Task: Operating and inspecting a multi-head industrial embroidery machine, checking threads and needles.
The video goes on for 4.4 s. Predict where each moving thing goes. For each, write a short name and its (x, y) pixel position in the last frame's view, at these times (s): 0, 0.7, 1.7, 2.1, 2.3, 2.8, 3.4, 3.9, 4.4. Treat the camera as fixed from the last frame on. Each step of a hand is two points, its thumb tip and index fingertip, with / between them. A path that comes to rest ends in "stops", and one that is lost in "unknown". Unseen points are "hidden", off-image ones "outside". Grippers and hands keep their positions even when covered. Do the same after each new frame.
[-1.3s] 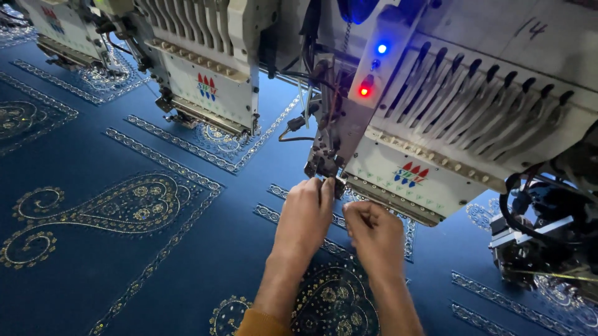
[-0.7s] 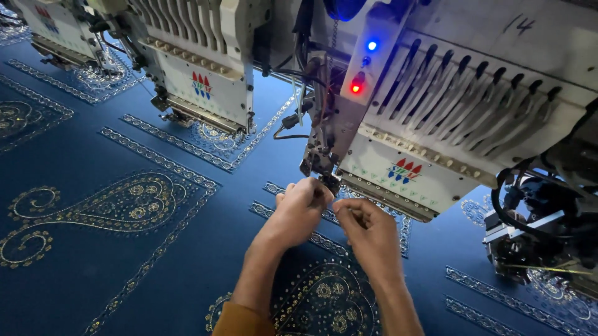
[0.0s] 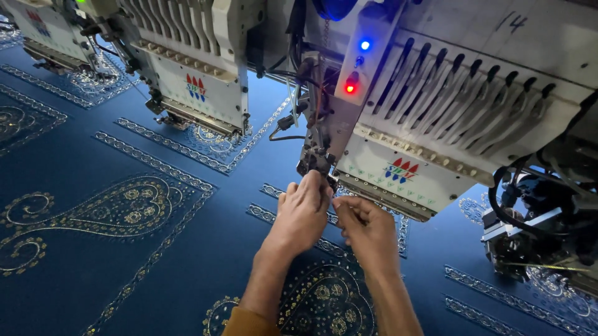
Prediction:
left hand: (321, 193)/(322, 200) (327, 186)/(323, 196) (324, 194)/(334, 182) (325, 195)/(334, 183) (326, 195)/(335, 183) (326, 198)/(338, 185) (328, 199)/(338, 187) (331, 193)/(337, 185) (313, 188)/(317, 186)
right hand: (337, 205)/(333, 202) (337, 200)/(334, 201) (341, 197)/(338, 201) (344, 198)/(341, 201) (344, 197)/(343, 200) (344, 199)/(347, 199) (347, 198)/(348, 196) (344, 195)/(342, 201) (356, 212)/(346, 199)

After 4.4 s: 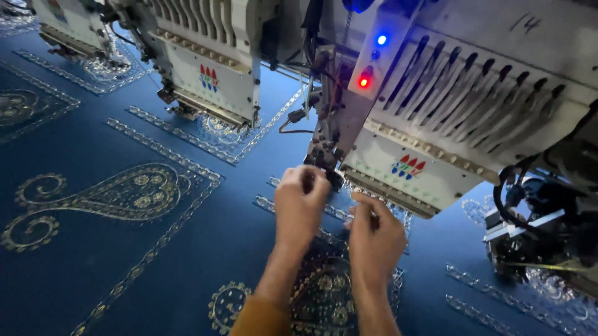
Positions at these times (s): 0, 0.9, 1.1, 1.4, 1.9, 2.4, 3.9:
thin embroidery thread: (338, 188) (314, 194) (300, 181) (308, 186) (325, 197) (339, 221) (345, 217)
left hand: (321, 179)/(324, 178) (274, 202)/(288, 211) (247, 191)/(241, 195) (243, 184)/(246, 191) (297, 214)/(296, 216) (315, 252)/(307, 260) (323, 218)/(331, 230)
right hand: (361, 204)/(352, 191) (345, 210)/(343, 192) (346, 206)/(343, 183) (352, 205)/(346, 186) (349, 206)/(345, 198) (348, 197)/(343, 199) (377, 241)/(373, 224)

